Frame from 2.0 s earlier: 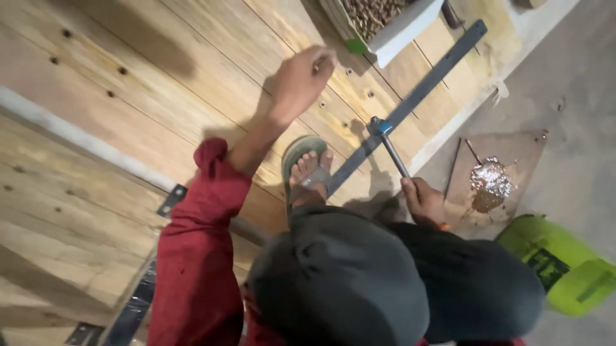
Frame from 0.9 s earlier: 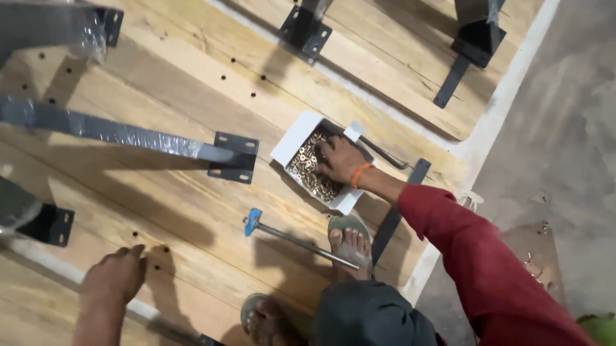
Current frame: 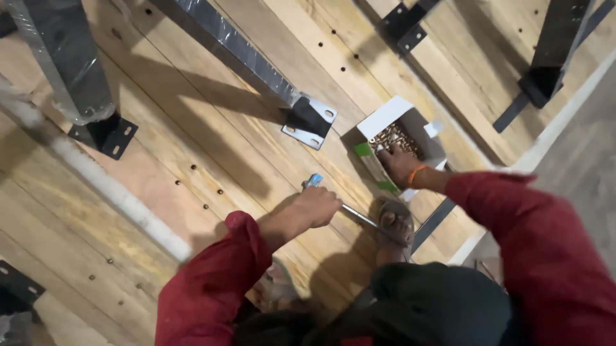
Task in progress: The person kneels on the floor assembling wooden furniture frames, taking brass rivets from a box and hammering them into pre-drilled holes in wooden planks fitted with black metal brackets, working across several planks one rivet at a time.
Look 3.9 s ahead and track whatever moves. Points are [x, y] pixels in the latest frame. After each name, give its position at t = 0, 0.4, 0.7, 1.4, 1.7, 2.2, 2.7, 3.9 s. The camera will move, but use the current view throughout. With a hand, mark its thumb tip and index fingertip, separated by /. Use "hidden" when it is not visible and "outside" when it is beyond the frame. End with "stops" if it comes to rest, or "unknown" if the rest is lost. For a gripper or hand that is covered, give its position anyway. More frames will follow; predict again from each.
left hand: [327, 213]/[329, 212] [307, 225]/[309, 222] [307, 220]/[312, 217] [316, 228]/[320, 229] [329, 221]/[323, 236] [324, 232]/[325, 232] [332, 216]/[325, 231] [281, 250]/[288, 247]
right hand: [387, 173]/[379, 155] [388, 171]/[381, 161] [382, 157]/[385, 145] [377, 179]/[371, 162] [384, 171]/[387, 153] [378, 169]/[383, 155] [378, 167]/[382, 160] [365, 231]/[357, 212]

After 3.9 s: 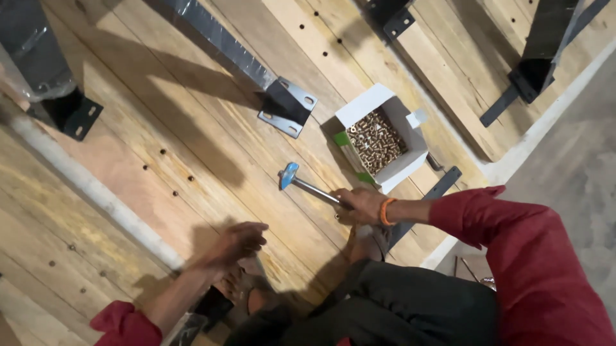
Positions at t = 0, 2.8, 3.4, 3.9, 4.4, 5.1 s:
blue-headed hammer: [318, 191] [317, 198] [313, 198] [312, 198] [306, 172] [237, 174]
right hand: [344, 216]/[337, 198] [324, 224]/[334, 216] [321, 226]/[339, 219] [320, 224]/[328, 220] [323, 188]/[331, 184] [241, 183]/[245, 182]

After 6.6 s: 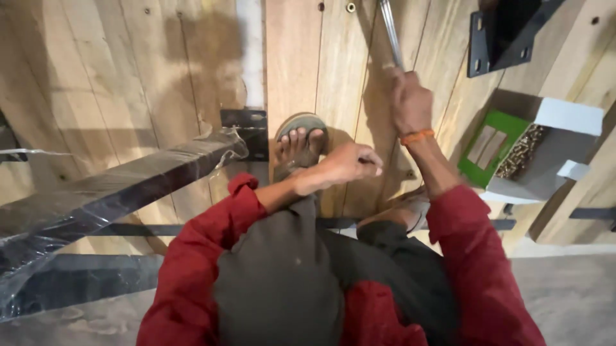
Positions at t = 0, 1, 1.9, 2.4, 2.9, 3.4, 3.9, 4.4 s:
blue-headed hammer: [390, 34] [395, 39] [393, 56] [389, 61] [391, 60] [361, 44] [373, 35] [359, 26]
left hand: [378, 170]/[377, 163] [380, 171]/[380, 164] [316, 19]/[304, 10] unknown
right hand: [392, 78]/[397, 83] [398, 82]/[402, 86] [396, 87]/[398, 94] [391, 85]/[396, 92] [393, 84]/[394, 98] [374, 69]/[377, 78] [384, 70]/[378, 73] [374, 67]/[378, 71]

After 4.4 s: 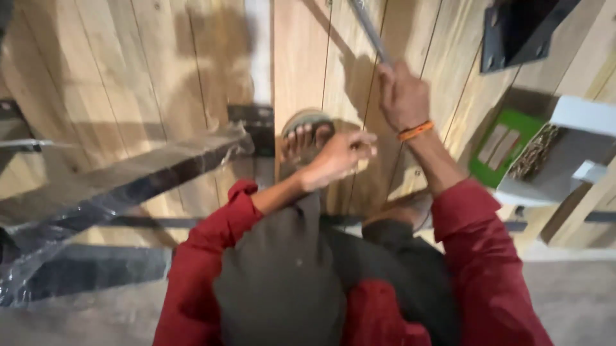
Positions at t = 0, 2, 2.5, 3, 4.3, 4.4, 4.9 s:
blue-headed hammer: [369, 29] [422, 51] [420, 58] [422, 61] [436, 3] [495, 27] [482, 30]
right hand: [383, 70]/[387, 74] [414, 82]/[408, 96] [413, 79]/[407, 95] [425, 75]/[401, 82] [423, 29]/[414, 34] [432, 43]/[422, 42] [422, 48]/[415, 47]

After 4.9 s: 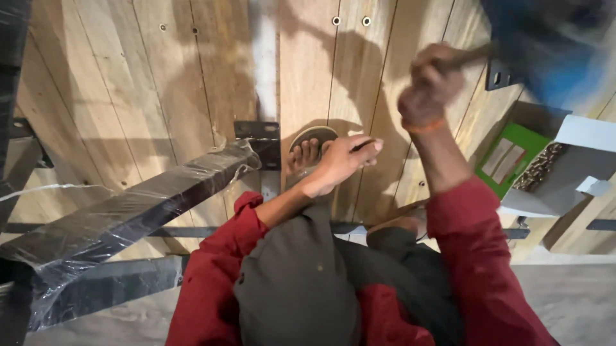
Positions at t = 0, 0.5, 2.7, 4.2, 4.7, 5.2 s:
blue-headed hammer: [486, 53] [466, 45] [421, 56] [537, 37] [444, 23] [468, 99]
right hand: [426, 69]/[418, 65] [429, 66]/[417, 58] [422, 72]/[419, 79] [459, 61]/[448, 66] [422, 61]/[418, 62] [470, 126]/[465, 149]

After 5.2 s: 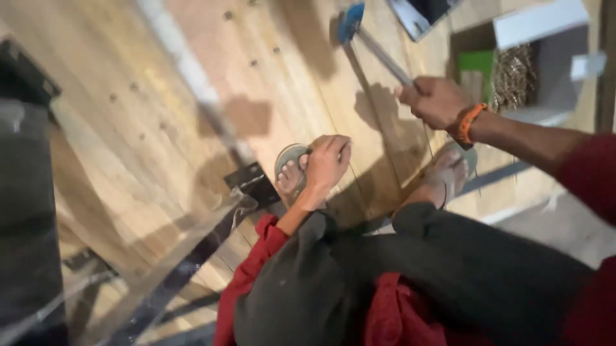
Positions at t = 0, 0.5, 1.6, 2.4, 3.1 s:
blue-headed hammer: [390, 62] [419, 124] [419, 124] [419, 124] [423, 111]
handful of brass rivets: hidden hidden [399, 148] [407, 141] [416, 109]
left hand: [348, 149]/[348, 144] [350, 148]/[350, 142] [412, 146]/[412, 140] [414, 126]/[419, 125] [433, 100]/[432, 103]
right hand: [397, 84]/[412, 104] [492, 109]/[497, 103] [472, 101]/[488, 66] [477, 112]/[477, 104] [438, 142]/[436, 124]

